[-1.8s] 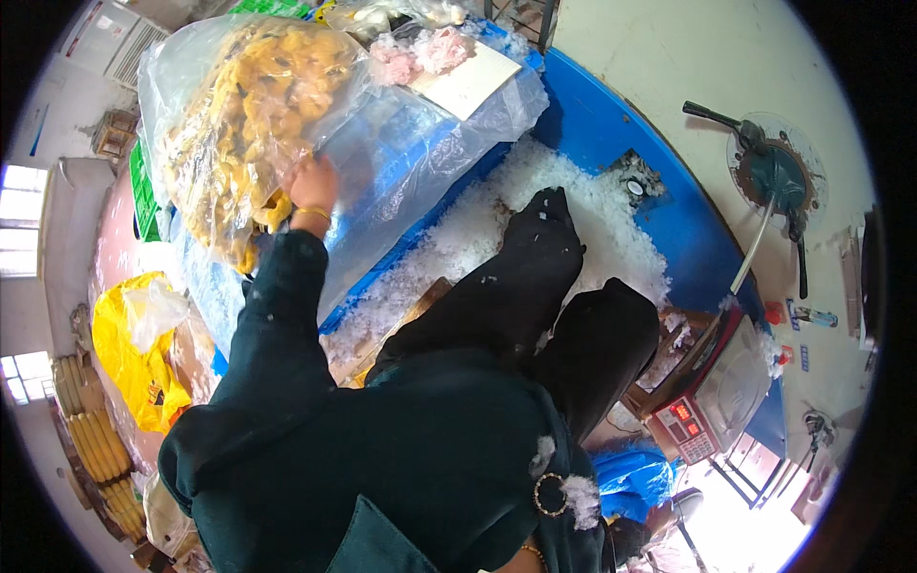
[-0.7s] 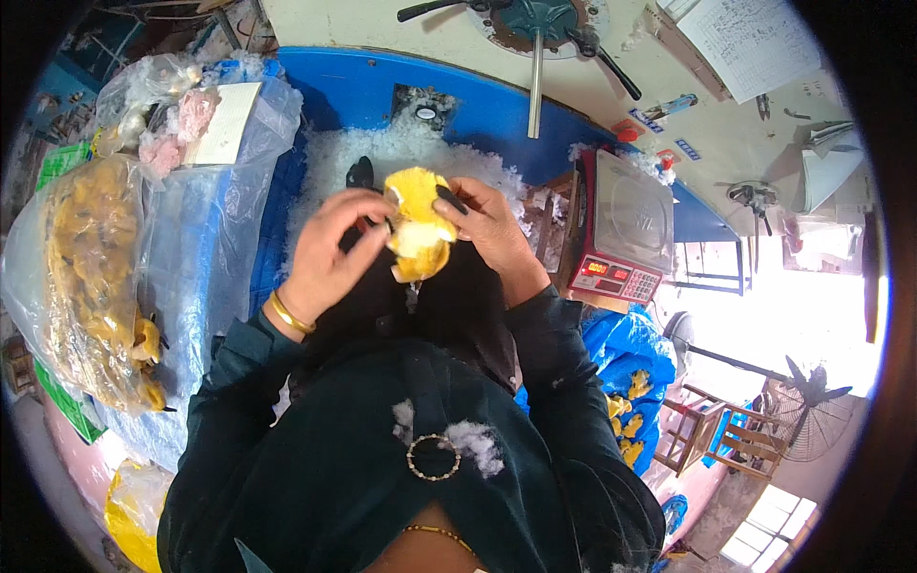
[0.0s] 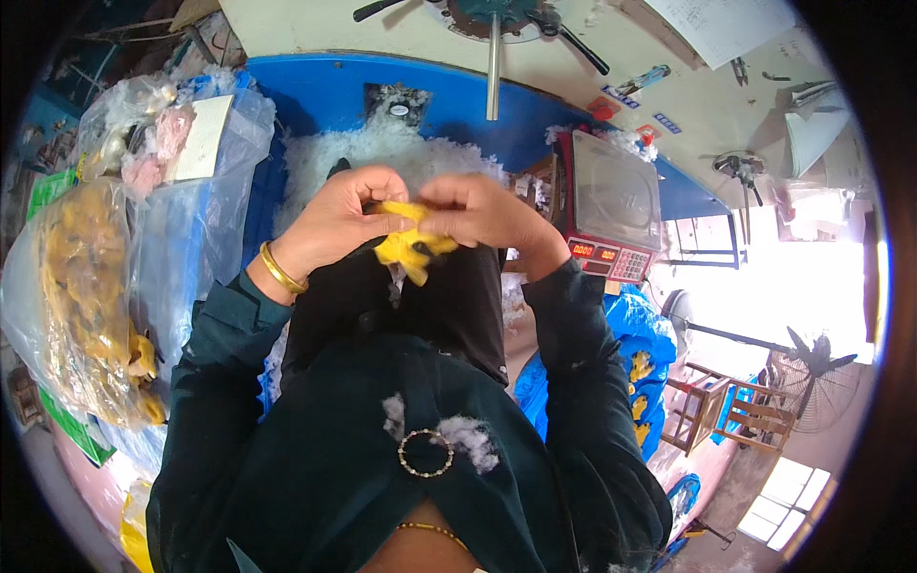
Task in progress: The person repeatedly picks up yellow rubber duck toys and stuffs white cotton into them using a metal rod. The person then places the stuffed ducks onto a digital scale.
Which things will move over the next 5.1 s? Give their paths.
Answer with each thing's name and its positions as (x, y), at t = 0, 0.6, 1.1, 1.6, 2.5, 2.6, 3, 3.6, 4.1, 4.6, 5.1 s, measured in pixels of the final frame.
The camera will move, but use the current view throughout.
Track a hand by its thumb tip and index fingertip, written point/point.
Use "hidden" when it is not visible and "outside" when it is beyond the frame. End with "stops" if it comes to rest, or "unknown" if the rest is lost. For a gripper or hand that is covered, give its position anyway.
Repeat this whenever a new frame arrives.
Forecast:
yellow plush duck toy: (410, 241) (491, 148) (468, 115) (486, 120) (475, 142) (469, 156) (484, 154) (491, 133) (476, 110) (472, 123) (462, 133)
left hand: (405, 230)/(402, 210) (460, 144)/(471, 123) (455, 82)/(457, 78) (465, 90)/(469, 83) (496, 75)/(472, 82) (494, 88)/(475, 97) (495, 118)/(475, 121) (506, 111)/(467, 127) (490, 122)/(450, 128) (468, 151)/(454, 120) (443, 166)/(436, 135)
right hand: (424, 236)/(426, 227) (524, 149)/(533, 148) (484, 138)/(499, 142) (491, 145)/(507, 147) (482, 132)/(503, 137) (473, 137)/(498, 141) (477, 154)/(497, 148) (460, 180)/(490, 188) (511, 99)/(487, 104) (517, 86)/(488, 93) (511, 118)/(484, 118)

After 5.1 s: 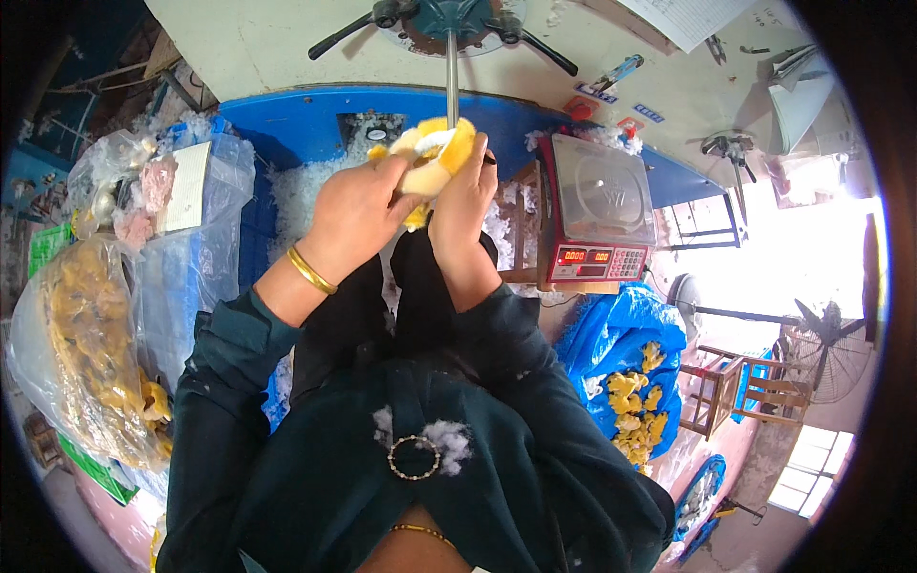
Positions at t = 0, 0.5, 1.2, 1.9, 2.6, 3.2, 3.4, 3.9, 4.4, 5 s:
yellow plush duck toy: (431, 160) (442, 146) (440, 124) (430, 148) (427, 129) (423, 162) (435, 152) (438, 145) (432, 168) (425, 190)
left hand: (416, 198)/(405, 168) (435, 162)/(429, 186) (427, 175)/(423, 163) (450, 177)/(452, 168) (419, 119)/(416, 119) (422, 154)/(428, 145) (451, 139)/(460, 136) (447, 106)/(467, 104) (450, 133)/(461, 135) (445, 164)/(465, 162)
right hand: (479, 138)/(454, 141) (462, 110)/(438, 112) (437, 99)/(429, 94) (457, 104)/(443, 104) (469, 93)/(450, 93) (464, 110)/(448, 110) (453, 93)/(429, 100) (451, 78)/(431, 83) (465, 100)/(432, 104) (469, 129)/(451, 130)

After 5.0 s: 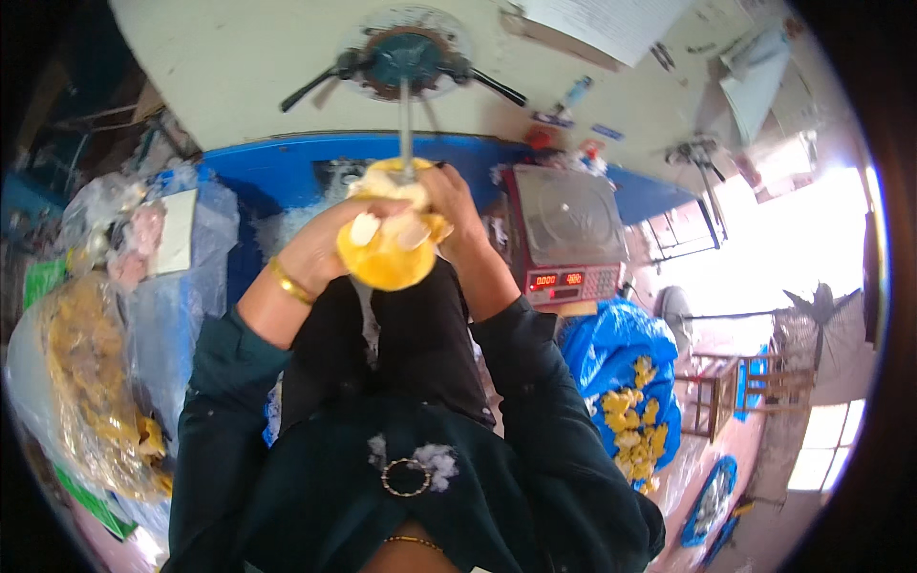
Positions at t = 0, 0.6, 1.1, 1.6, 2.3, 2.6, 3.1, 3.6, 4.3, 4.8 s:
yellow plush duck toy: (390, 229) (558, 220) (558, 220) (588, 257) hidden hidden hidden hidden hidden hidden
yellow plush duck toy: hidden hidden hidden hidden hidden (168, 326) (298, 293) (367, 304) (410, 188) (418, 196)
left hand: (398, 203)/(418, 199) (366, 266)/(385, 280) (341, 295)/(359, 303) (291, 317)/(300, 319) (134, 329)/(134, 335) (175, 335)/(174, 332) (291, 308)/(291, 302) (367, 305)/(361, 294) (371, 185)/(379, 168) (376, 180)/(388, 168)
right hand: (422, 168)/(408, 170) (589, 241)/(597, 254) (580, 240)/(599, 215) (590, 290)/(602, 277) (589, 327)/(595, 324) (486, 286)/(484, 276) (328, 315)/(328, 279) (383, 296)/(383, 283) (440, 186)/(452, 180) (444, 199)/(458, 199)

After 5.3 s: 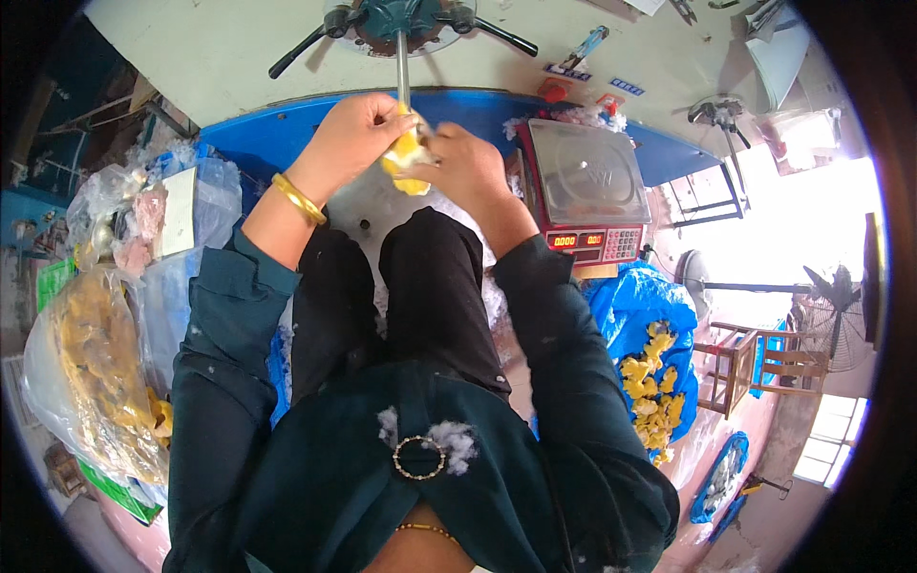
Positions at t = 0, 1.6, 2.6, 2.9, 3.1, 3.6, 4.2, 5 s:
yellow plush duck toy: (408, 155) (404, 149) (400, 137) (394, 154) (393, 160) (393, 151) (390, 162) (401, 132)
left hand: (414, 127)/(397, 141) (416, 130)/(388, 141) (409, 177)/(385, 149) (385, 188)/(370, 161) (384, 198)/(367, 175) (389, 168)/(391, 198) (405, 192)/(389, 203) (398, 180)/(399, 173)
right hand: (408, 169)/(429, 157) (438, 149)/(451, 149) (427, 83)/(418, 105) (437, 118)/(414, 132) (440, 130)/(417, 135) (416, 109)/(390, 119) (379, 134)/(364, 138) (389, 104)/(385, 101)

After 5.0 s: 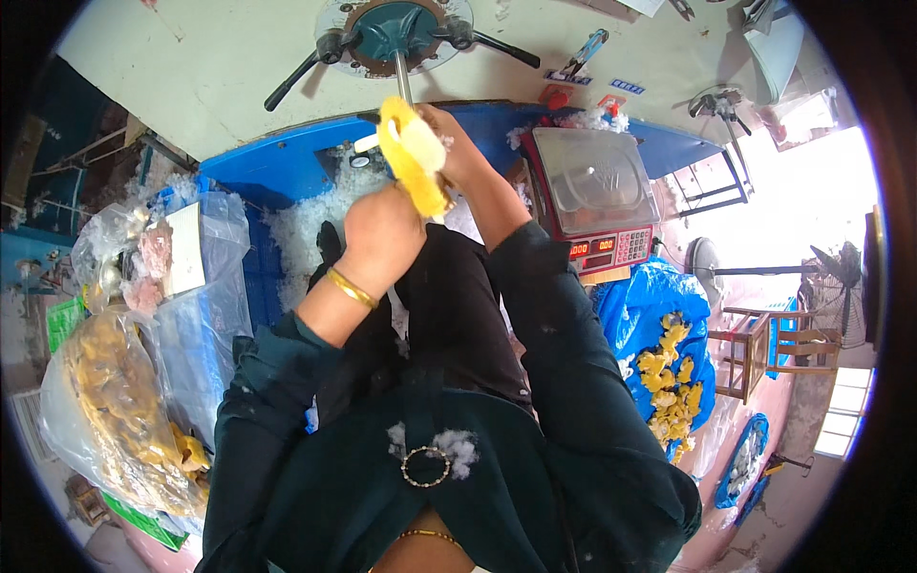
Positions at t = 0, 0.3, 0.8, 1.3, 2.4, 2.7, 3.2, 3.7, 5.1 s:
yellow plush duck toy: (411, 155) (401, 125) (400, 167) (398, 163) (412, 158) (415, 181) (415, 180) (413, 192) (592, 192)
left hand: (411, 205)/(412, 198) (422, 155)/(431, 172) (407, 200)/(414, 208) (378, 178)/(389, 188) (417, 150)/(437, 156) (416, 161)/(433, 171) (411, 160)/(440, 153) (396, 163)/(428, 156) (396, 284)/(412, 292)
right hand: (396, 126)/(391, 123) (388, 91)/(391, 91) (414, 111)/(400, 120) (424, 118)/(407, 125) (396, 119)/(386, 127) (403, 130)/(389, 141) (394, 129)/(387, 135) (424, 118)/(401, 135) (625, 213)/(654, 182)

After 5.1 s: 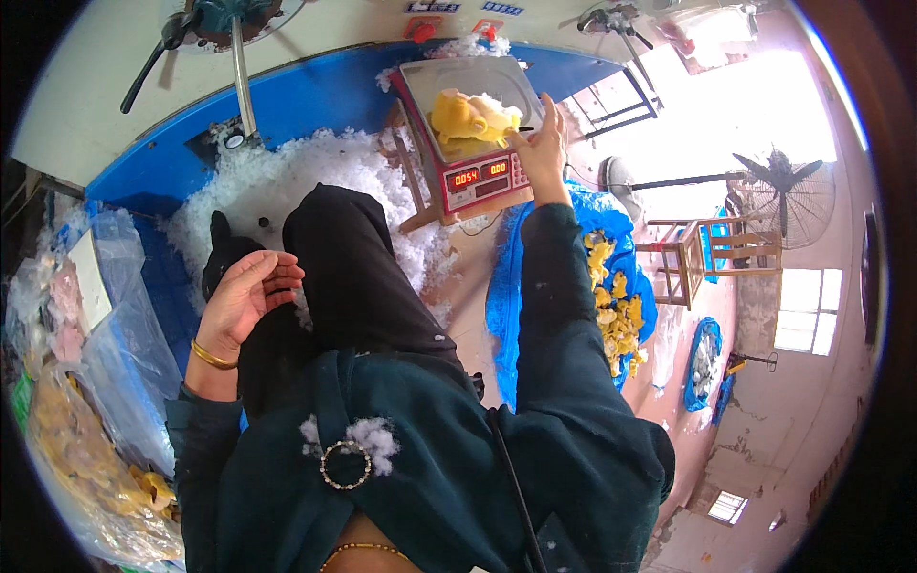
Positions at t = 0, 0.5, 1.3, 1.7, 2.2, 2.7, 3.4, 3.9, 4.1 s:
yellow plush duck toy: (473, 117) (537, 182) hidden hidden hidden hidden hidden hidden hidden
yellow plush duck toy: hidden hidden hidden (104, 377) (180, 267) (261, 285) (280, 122) (283, 137) (283, 137)
left hand: (270, 253)/(290, 258) (240, 287)/(251, 293) (113, 420)/(105, 426) (114, 389)/(105, 391) (198, 276)/(181, 269) (255, 279)/(259, 257) (242, 147)/(242, 130) (233, 142)/(237, 126) (238, 155)/(239, 132)
right hand: (513, 133)/(541, 97) (499, 191)/(498, 174) (518, 194)/(524, 178) (368, 178)/(365, 161) (179, 279)/(183, 255) (260, 269)/(248, 244) (314, 122)/(323, 111) (312, 135)/(328, 129) (314, 142)/(328, 138)

